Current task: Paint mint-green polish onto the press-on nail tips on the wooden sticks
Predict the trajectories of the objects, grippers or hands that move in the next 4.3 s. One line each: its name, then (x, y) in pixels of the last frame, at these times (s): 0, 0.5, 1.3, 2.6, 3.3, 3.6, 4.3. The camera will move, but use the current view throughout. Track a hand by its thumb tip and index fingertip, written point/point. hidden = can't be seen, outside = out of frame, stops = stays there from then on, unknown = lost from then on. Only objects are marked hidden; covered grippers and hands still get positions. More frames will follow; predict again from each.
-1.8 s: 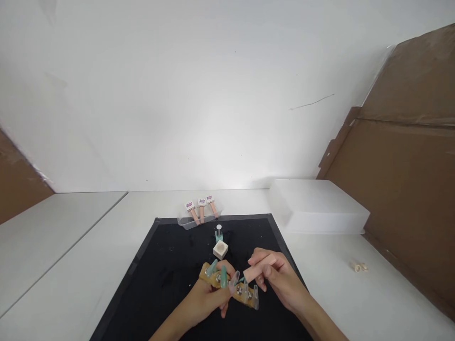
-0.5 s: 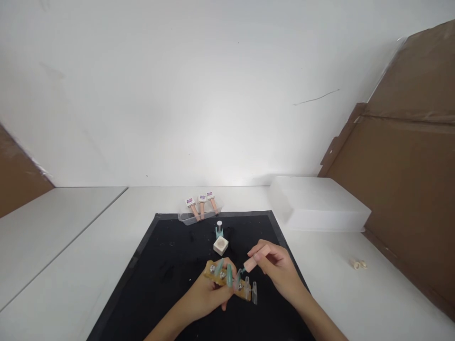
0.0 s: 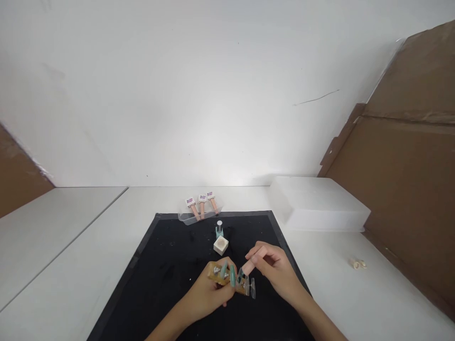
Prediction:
pink-handled polish brush: (252, 261) (258, 253) (255, 267) (255, 268) (259, 262) (256, 270) (256, 267)
left hand: (239, 285)/(236, 284) (241, 284)/(235, 282) (242, 284)/(235, 282) (240, 290)/(237, 289) (236, 293)/(236, 290) (237, 291)/(236, 292) (239, 295)/(237, 291)
right hand: (250, 254)/(250, 271) (263, 245)/(254, 252) (252, 258)/(253, 268) (250, 261)/(255, 270) (254, 255)/(257, 263) (252, 261)/(256, 268) (250, 261)/(256, 267)

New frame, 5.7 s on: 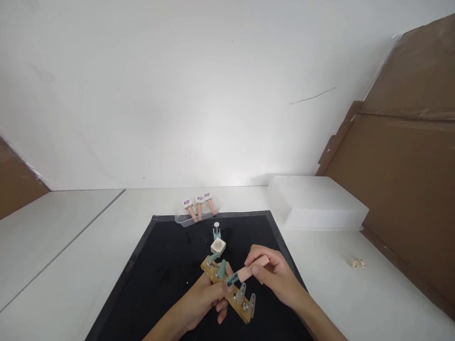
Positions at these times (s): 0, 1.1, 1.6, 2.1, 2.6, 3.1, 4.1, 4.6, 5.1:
right hand: (249, 264)/(246, 270) (247, 265)/(246, 270) (253, 256)/(247, 252) (245, 273)/(242, 272) (243, 269)/(239, 268) (245, 275)/(246, 277) (248, 264)/(249, 270) (245, 269)/(246, 275) (246, 272)/(244, 275)

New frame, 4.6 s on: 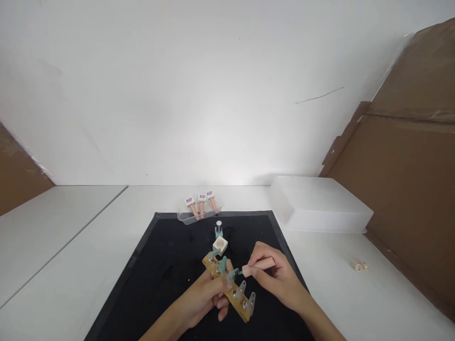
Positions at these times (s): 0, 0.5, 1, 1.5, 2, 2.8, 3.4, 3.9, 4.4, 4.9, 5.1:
wooden stand with press-on nail tips: (227, 288) (228, 289) (228, 290) (229, 290) (229, 291) (231, 297) (233, 296) (232, 293) (232, 295) (230, 293) (230, 289)
pink-handled polish brush: (255, 268) (254, 269) (254, 272) (258, 275) (263, 267) (264, 268) (257, 278) (255, 274) (258, 266) (261, 258) (257, 260)
left hand: (237, 280)/(228, 280) (237, 285)/(228, 282) (238, 285)/(229, 284) (238, 285)/(230, 282) (238, 286)/(228, 284) (244, 296)/(232, 293) (240, 305)/(234, 293) (247, 298)/(235, 292) (245, 303)/(236, 295) (238, 304)/(234, 291) (240, 291)/(231, 285)
right hand: (249, 268)/(250, 273) (250, 270)/(248, 273) (251, 273)/(249, 273) (253, 279)/(252, 278) (258, 261)/(260, 272) (256, 260)/(262, 275) (250, 276)/(252, 283) (249, 270)/(252, 277) (253, 262)/(257, 267) (253, 250)/(259, 259) (256, 256)/(253, 257)

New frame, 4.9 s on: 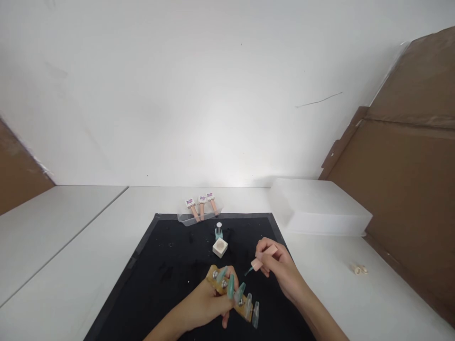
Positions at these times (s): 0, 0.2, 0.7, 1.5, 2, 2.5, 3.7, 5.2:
wooden stand with press-on nail tips: (231, 295) (230, 290) (229, 282) (223, 270) (221, 270) (220, 269) (230, 282) (232, 291)
pink-handled polish brush: (262, 260) (258, 262) (251, 268) (246, 269) (244, 271) (244, 274) (265, 272) (264, 264)
left hand: (239, 306)/(234, 292) (241, 292)/(232, 287) (239, 277)/(232, 279) (234, 268)/(221, 288) (234, 266)/(221, 287) (232, 263)/(224, 271) (242, 283)/(234, 285) (237, 300)/(237, 292)
right hand: (254, 251)/(259, 260) (257, 257)/(253, 259) (252, 263)/(244, 269) (249, 271)/(247, 271) (244, 276)/(244, 278) (246, 276)/(237, 274) (258, 260)/(260, 274) (259, 251)/(262, 269)

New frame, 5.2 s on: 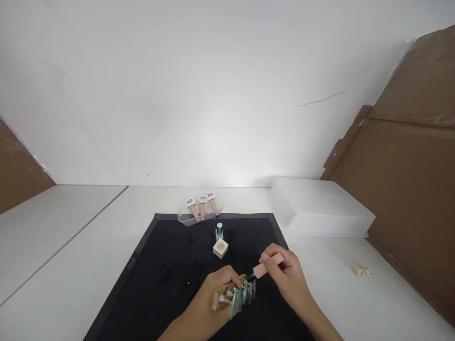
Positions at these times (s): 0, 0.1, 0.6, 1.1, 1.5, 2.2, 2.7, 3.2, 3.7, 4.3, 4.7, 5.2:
wooden stand with press-on nail tips: (233, 294) (234, 293) (234, 296) (234, 296) (234, 293) (236, 293) (240, 298) (239, 296) (239, 294) (242, 292) stops
pink-handled polish brush: (266, 266) (264, 278) (265, 280) (264, 283) (268, 263) (266, 264) (258, 277) (269, 267) (265, 262) (268, 257) stops
left hand: (238, 303)/(238, 295) (238, 303)/(240, 296) (237, 305)/(241, 299) (234, 307)/(241, 300) (240, 300)/(237, 298) (245, 292)/(234, 292) (242, 296)/(238, 289) (241, 293)/(235, 288) (245, 289)/(235, 288) (253, 295)/(243, 281) (243, 288)/(233, 274) (234, 292)/(235, 275)
right hand: (261, 253)/(264, 272) (256, 262)/(262, 280) (254, 263)/(261, 283) (254, 266)/(262, 288) (263, 247)/(263, 265) (260, 248)/(262, 265) (253, 266)/(256, 280) (265, 254)/(265, 268) (263, 248)/(263, 264) (265, 241)/(266, 257) stops

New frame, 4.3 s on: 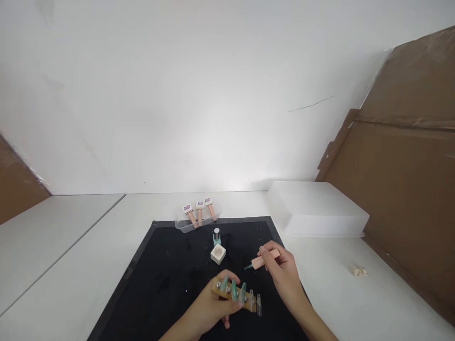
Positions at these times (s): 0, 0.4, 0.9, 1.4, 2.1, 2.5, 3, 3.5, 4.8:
pink-handled polish brush: (262, 260) (263, 260) (263, 260) (263, 261) (263, 260) (263, 260) (263, 260) (260, 262) (241, 281)
left hand: (248, 300)/(239, 286) (238, 293)/(228, 279) (229, 297)/(230, 280) (234, 300)/(232, 281) (236, 308)/(221, 286) (215, 311)/(219, 292) (208, 261)/(218, 245) (217, 257)/(220, 246) (208, 251)/(215, 245)
right hand: (259, 245)/(260, 261) (259, 246)/(259, 262) (260, 245)/(260, 263) (259, 246)/(259, 263) (259, 246)/(260, 263) (258, 246)/(259, 263) (259, 246)/(259, 263) (256, 247)/(257, 265) (248, 291)/(233, 287)

